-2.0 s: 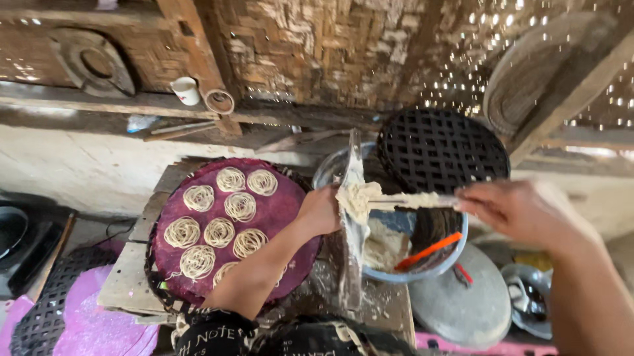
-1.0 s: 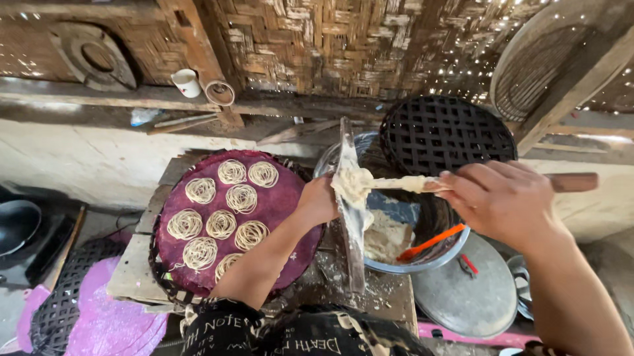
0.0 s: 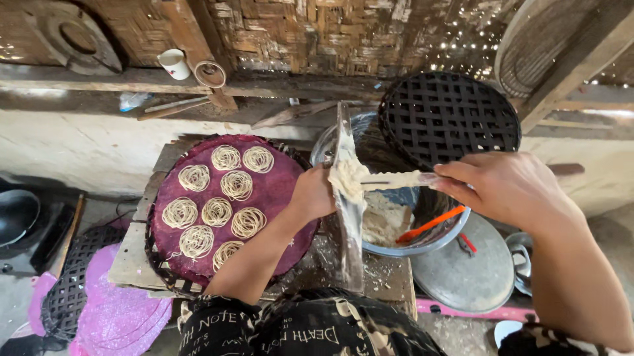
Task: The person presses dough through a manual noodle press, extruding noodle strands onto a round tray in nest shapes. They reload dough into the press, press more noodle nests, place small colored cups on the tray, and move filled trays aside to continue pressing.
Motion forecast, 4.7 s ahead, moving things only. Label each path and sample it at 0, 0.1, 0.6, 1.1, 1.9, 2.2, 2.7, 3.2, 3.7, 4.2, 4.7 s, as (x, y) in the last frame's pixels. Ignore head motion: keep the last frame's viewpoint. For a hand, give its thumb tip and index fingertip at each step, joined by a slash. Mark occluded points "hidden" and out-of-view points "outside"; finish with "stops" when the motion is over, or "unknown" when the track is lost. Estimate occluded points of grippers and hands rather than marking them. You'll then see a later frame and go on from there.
wooden press handle with metal barrel: (348, 193) (355, 194) (333, 178) (355, 169) (343, 171) (370, 172) (360, 162) (229, 127) outside outside (18, 307)
wooden press handle with white plunger: (335, 242) (344, 243) (343, 212) (362, 202) (350, 220) (340, 216) (336, 211) (316, 185) (147, 257) (109, 274) (160, 233)
wooden-handled dough knife: (431, 178) (420, 183) (435, 160) (406, 165) (395, 198) (431, 181) (451, 197) (433, 208) (409, 225) stops
round woven tray with purple liner and noodle nests: (232, 213) (232, 213) (232, 213) (232, 213) (232, 213) (232, 213) (232, 213) (232, 213) (233, 201) (267, 197) (269, 209)
left hand: (343, 190)/(343, 176) (349, 195)/(347, 183) (336, 178)/(330, 160) (351, 166)/(342, 147) (349, 168)/(345, 153) (357, 179)/(350, 171) (358, 171)/(350, 158) (270, 151)/(270, 128) (43, 332)/(11, 327) (11, 350)/outside (59, 291)/(34, 278)
right hand: (441, 187)/(446, 174) (427, 187)/(435, 178) (449, 182)/(456, 171) (420, 186)/(426, 177) (406, 208)/(413, 203) (437, 193)/(438, 185) (457, 211)/(455, 200) (377, 211)/(374, 202) (323, 239)/(319, 228) (354, 172)/(354, 180) (352, 238)/(348, 243)

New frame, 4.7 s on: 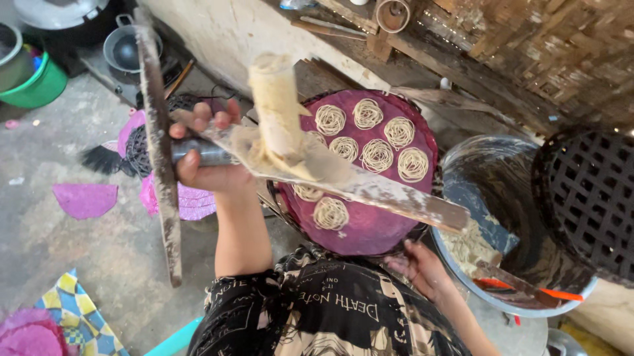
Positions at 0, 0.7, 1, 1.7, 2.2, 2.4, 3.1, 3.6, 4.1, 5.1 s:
wooden press handle with metal barrel: (166, 153) (342, 181) (380, 183) (385, 187) (504, 222) (506, 252) (516, 247) (462, 250) (418, 203) (407, 211)
wooden press handle with white plunger: (287, 153) (514, 251) (506, 228) (434, 195) (534, 250) (544, 274) (567, 260) (561, 246) (460, 196) (443, 215)
left hand: (196, 157)/(185, 136) (339, 205)/(380, 166) (390, 206)/(408, 173) (393, 204)/(402, 173) (571, 188)/(528, 107) (602, 215)/(540, 135) (501, 98)/(484, 106) (449, 146)/(527, 72) (379, 81)/(418, 81) (372, 94)/(395, 108)
right hand: (412, 243)/(403, 244) (588, 290)/(472, 223) (500, 258)/(517, 193) (413, 249)/(460, 185) (503, 337)/(497, 286) (508, 353)/(494, 311) (538, 330)/(515, 285) (607, 338)/(475, 294) (500, 251)/(450, 230) (480, 288)/(445, 274)

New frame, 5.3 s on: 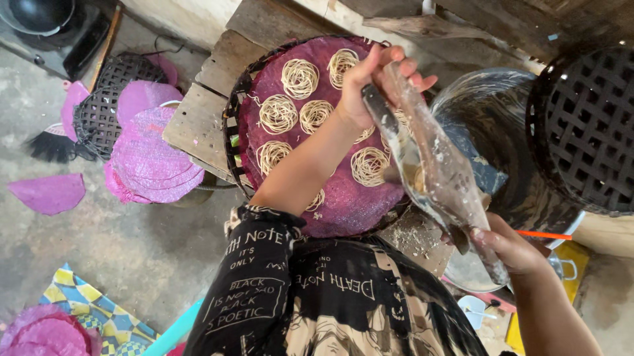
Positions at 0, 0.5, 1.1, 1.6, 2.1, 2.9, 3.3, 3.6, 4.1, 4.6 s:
wooden press handle with metal barrel: (408, 173) (381, 212) (348, 240) (339, 222) (428, 236) (431, 246) (409, 230) (406, 247) stops
wooden press handle with white plunger: (444, 173) (427, 183) (401, 194) (388, 196) (463, 196) (412, 232) (405, 220) (418, 228) hidden hidden
green fluted cup: hidden hidden hidden hidden hidden hidden (246, 138) (264, 133) (235, 119) (302, 142)
left hand: (374, 41)/(397, 56) (333, 37)/(386, 24) (285, 52)/(338, 22) (272, 64)/(319, 37) (299, 48)/(372, 16) (135, 154)/(132, 134) (217, 134)/(205, 126) (271, 126)/(251, 124) (244, 123)/(239, 112) (310, 165)/(328, 109)
right hand: (481, 234)/(446, 224) (467, 237)/(420, 220) (459, 250)/(426, 240) (440, 248)/(420, 236) (476, 290)/(450, 240) (439, 274)/(452, 243) (409, 249)/(429, 227) (417, 233)/(443, 216) (449, 251)/(478, 244) (300, 175)/(298, 111)

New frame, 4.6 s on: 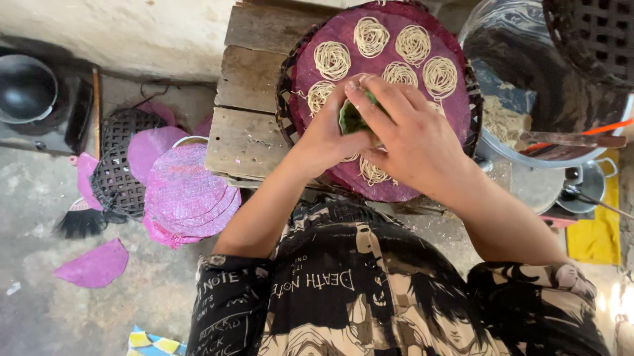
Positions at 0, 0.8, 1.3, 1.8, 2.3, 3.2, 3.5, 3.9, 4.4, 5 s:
green fluted cup: (357, 117) (322, 99) (321, 86) (302, 125) (299, 127) (291, 130) stops
red fluted cup: hidden (214, 171) (214, 175) (228, 177) (314, 142) (382, 189) stops
olive fluted cup: hidden (223, 193) (225, 197) (237, 198) (290, 149) (333, 151) (384, 172) (438, 105) (443, 107) (443, 107)
red fluted cup: hidden (226, 200) (228, 203) (240, 204) (284, 152) (349, 165) (366, 168) (306, 30) (319, 22) (316, 35)
left hand: (371, 135)/(367, 78) (178, 192)/(206, 141) (179, 201)/(204, 144) (208, 200)/(218, 145) (315, 171)/(285, 101) (345, 181)/(325, 106) (384, 189)/(379, 128) (287, 22)/(298, 16) (307, 9)/(305, 6) (261, 39)/(248, 17)
right hand: (364, 148)/(353, 84) (321, 120)/(313, 79) (321, 117)/(308, 74) (307, 154)/(285, 106) (340, 183)/(299, 120) (381, 217)/(372, 159) (391, 194)/(390, 141) (425, 120)/(445, 83) (462, 142)/(484, 107) (457, 161)/(466, 139)

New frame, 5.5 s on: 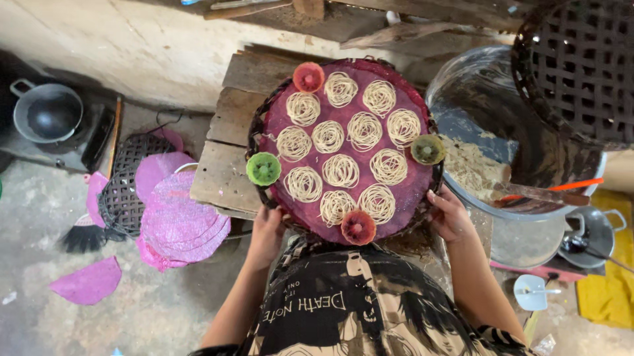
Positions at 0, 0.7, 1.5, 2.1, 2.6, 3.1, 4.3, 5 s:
round woven tray with purple liner and noodle nests: (345, 150) (256, 81) outside (172, 28) (160, 70) (184, 89) (258, 97) (253, 92)
green fluted cup: (263, 169) (137, 112) (65, 11) (74, 53) (75, 110) (118, 119) (203, 114) (200, 106)
red fluted cup: (358, 227) (297, 170) (215, 61) (207, 100) (199, 136) (214, 138) (276, 142) (273, 133)
olive fluted cup: (428, 149) (394, 40) outside (282, 3) (245, 34) (254, 59) (319, 91) (315, 87)
red fluted cup: (308, 77) outside outside outside outside (142, 35) (232, 57) (228, 54)
left hand: (277, 207)/(283, 199) (191, 142)/(202, 126) (124, 40)/(141, 27) (126, 89)/(145, 72) (113, 138)/(128, 118) (142, 137)/(158, 120) (219, 132)/(227, 133) (219, 123)/(230, 119)
right hand: (432, 195)/(426, 179) (405, 108)/(397, 85) outside (330, 0)/(300, 10) outside outside (387, 83)/(396, 78) (305, 160)/(324, 119)

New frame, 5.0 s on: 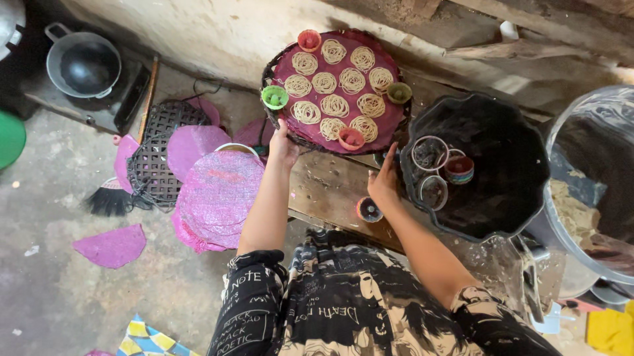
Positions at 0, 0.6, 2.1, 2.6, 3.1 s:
green fluted cup: (274, 97) (283, 117) (282, 123) stops
red fluted cup: (351, 138) (358, 151) hidden (353, 155) (353, 155)
black scalloped basin holding cups: (475, 166) (475, 166) (414, 155) (413, 167) (435, 150)
black lattice tray: outside outside outside outside (617, 108)
stack of blue and green cups: (380, 159) (383, 184) hidden hidden (379, 182)
left hand: (280, 112)/(291, 108) (290, 128)/(299, 126) (345, 176)/(331, 132) (361, 215)/(324, 187) (370, 188)/(329, 178)
right hand: (366, 166)/(401, 128) (378, 194)/(391, 159) outside outside outside

